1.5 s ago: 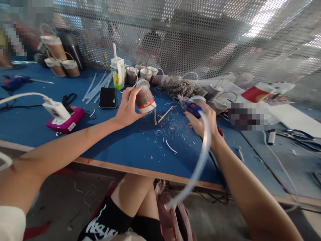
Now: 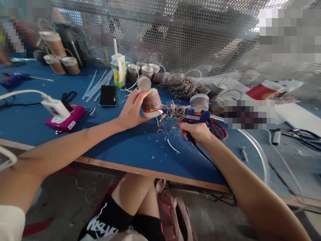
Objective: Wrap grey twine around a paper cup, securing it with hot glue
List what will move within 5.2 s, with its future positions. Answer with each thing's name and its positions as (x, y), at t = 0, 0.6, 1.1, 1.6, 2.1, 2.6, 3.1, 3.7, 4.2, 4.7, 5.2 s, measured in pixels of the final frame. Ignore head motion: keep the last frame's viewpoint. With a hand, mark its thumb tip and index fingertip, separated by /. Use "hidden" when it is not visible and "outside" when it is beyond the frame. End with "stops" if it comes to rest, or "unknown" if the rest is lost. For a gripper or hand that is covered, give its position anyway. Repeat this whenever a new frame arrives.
twine-wrapped paper cup: (152, 103) (152, 103) (151, 102) (150, 102) (152, 104) (151, 103) (155, 105) (163, 114) (157, 111) (149, 103) (146, 108)
blue hot glue gun with glue stick: (194, 116) (198, 116) (194, 114) (177, 118) (176, 120) (176, 120) (176, 120) (176, 120) (176, 120) (178, 120) (187, 108)
left hand: (154, 114)/(152, 91) (153, 113)/(151, 90) (153, 113)/(150, 89) (152, 113)/(148, 89) (156, 117)/(152, 92) (153, 114)/(149, 90) (156, 118)/(152, 92) (154, 132)/(158, 97) (156, 126)/(158, 94) (148, 111)/(153, 93) (148, 123)/(154, 99)
right hand: (177, 124)/(181, 128) (180, 123)/(184, 125) (179, 120)/(186, 122) (178, 122)/(186, 104) (167, 131)/(162, 127) (196, 105)/(192, 111) (188, 113)/(186, 118) (165, 134)/(182, 94) (165, 124)/(179, 95) (174, 128)/(181, 118) (178, 114)/(181, 115)

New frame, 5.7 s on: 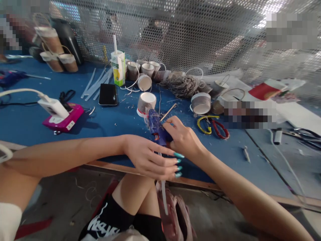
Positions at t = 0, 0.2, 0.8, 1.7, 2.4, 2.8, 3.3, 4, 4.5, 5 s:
blue hot glue gun with glue stick: (158, 131) (152, 134) (147, 134) (148, 132) (148, 132) (148, 132) (148, 131) (149, 134) stops
left hand: (162, 174)/(164, 179) (163, 176)/(165, 177) (162, 180)/(166, 186) (161, 171)/(166, 173) (160, 169)/(163, 169) (162, 168)/(162, 172) (163, 169)/(163, 171) (160, 168)/(162, 171) (160, 171)/(161, 171) (161, 172)/(159, 171)
right hand: (168, 133)/(161, 128) (166, 134)/(160, 134) (159, 131)/(159, 137) (158, 129)/(159, 133) (156, 130)/(158, 133) (157, 130)/(158, 133) (158, 131)/(160, 134) (159, 130)/(159, 133) (159, 131)/(159, 133) (161, 132)/(161, 134)

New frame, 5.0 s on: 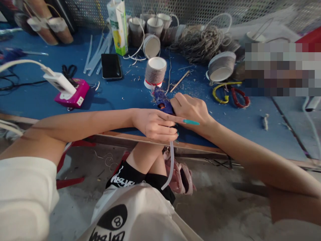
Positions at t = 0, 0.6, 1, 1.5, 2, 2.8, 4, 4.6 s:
blue hot glue gun with glue stick: (162, 103) (165, 102) (166, 102) (167, 102) (161, 104) (159, 103) (175, 107) (196, 92)
left hand: (172, 140)/(171, 141) (173, 141)/(172, 139) (173, 139)/(172, 138) (174, 138)/(173, 137) (172, 135)/(172, 141) (172, 136)/(172, 137) (153, 112)/(159, 89) (159, 69)/(162, 63)
right hand: (173, 103)/(172, 107) (175, 104)/(173, 106) (176, 103)/(175, 106) (177, 103)/(176, 106) (171, 103)/(170, 108) (169, 101)/(168, 106) (175, 108)/(178, 103) (197, 99)/(210, 83)

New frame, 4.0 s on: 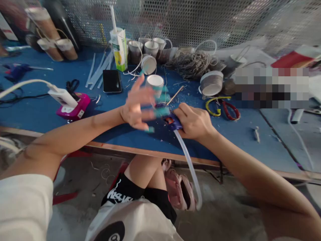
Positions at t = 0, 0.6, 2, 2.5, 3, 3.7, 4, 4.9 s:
twine-wrapped paper cup: (155, 87) (157, 90) (161, 86) (162, 88) (160, 86) (162, 89) (164, 88) (160, 86)
blue hot glue gun with glue stick: (171, 120) (190, 106) (191, 103) stops
left hand: (151, 125)/(156, 103) (155, 86)/(158, 80) (157, 101)/(155, 71) (160, 104)/(157, 73) (159, 103)/(154, 69) (160, 104)/(157, 74) (160, 108)/(156, 74) (161, 105)/(155, 72)
right hand: (171, 121)/(174, 115) (191, 112)/(202, 97) (178, 97)/(178, 93) (178, 97)/(178, 90) (206, 89)/(192, 82) (209, 80)/(192, 91) (197, 91)/(198, 67) (174, 107)/(188, 75)

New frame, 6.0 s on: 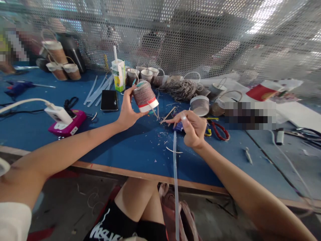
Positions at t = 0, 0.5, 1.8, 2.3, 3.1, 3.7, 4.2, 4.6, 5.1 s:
twine-wrapped paper cup: (145, 97) (147, 107) (147, 105) stops
blue hot glue gun with glue stick: (180, 125) (183, 126) (180, 118) (181, 118) (188, 116) (189, 115) (178, 117) (174, 117) (174, 117)
left hand: (151, 113)/(136, 87) (146, 118)/(149, 97) (153, 117)/(145, 95) (153, 116)/(145, 96) (152, 116)/(144, 95) (152, 118)/(144, 94) (151, 114)/(143, 92) (152, 117)/(143, 92) (152, 116)/(145, 94)
right hand: (180, 117)/(174, 125) (188, 137)/(196, 126) (162, 122)/(170, 127) (167, 124)/(172, 127) (174, 123)/(177, 124) (175, 121)/(180, 126) (178, 122)/(184, 107) (155, 128)/(162, 109) (170, 111)/(173, 117)

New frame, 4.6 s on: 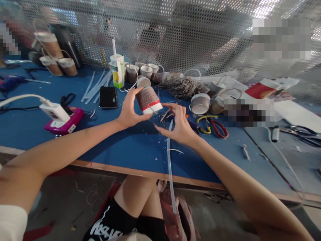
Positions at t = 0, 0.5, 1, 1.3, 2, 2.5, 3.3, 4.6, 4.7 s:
twine-wrapped paper cup: (149, 100) (147, 101) (150, 108) (150, 109) (150, 106) (151, 106) (158, 111) (154, 102) (154, 102)
left hand: (153, 115)/(143, 88) (152, 114)/(145, 91) (152, 118)/(150, 96) (153, 120)/(150, 97) (154, 118)/(150, 95) (155, 118)/(150, 94) (154, 128)/(157, 92) (154, 118)/(150, 89) (154, 119)/(149, 90)
right hand: (156, 126)/(162, 106) (172, 109)/(174, 114) (179, 102)/(181, 103) (178, 112)/(174, 118) (193, 104)/(189, 111) (176, 114)/(170, 118) (162, 126)/(171, 99) (170, 122)/(175, 114) (173, 120)/(176, 111)

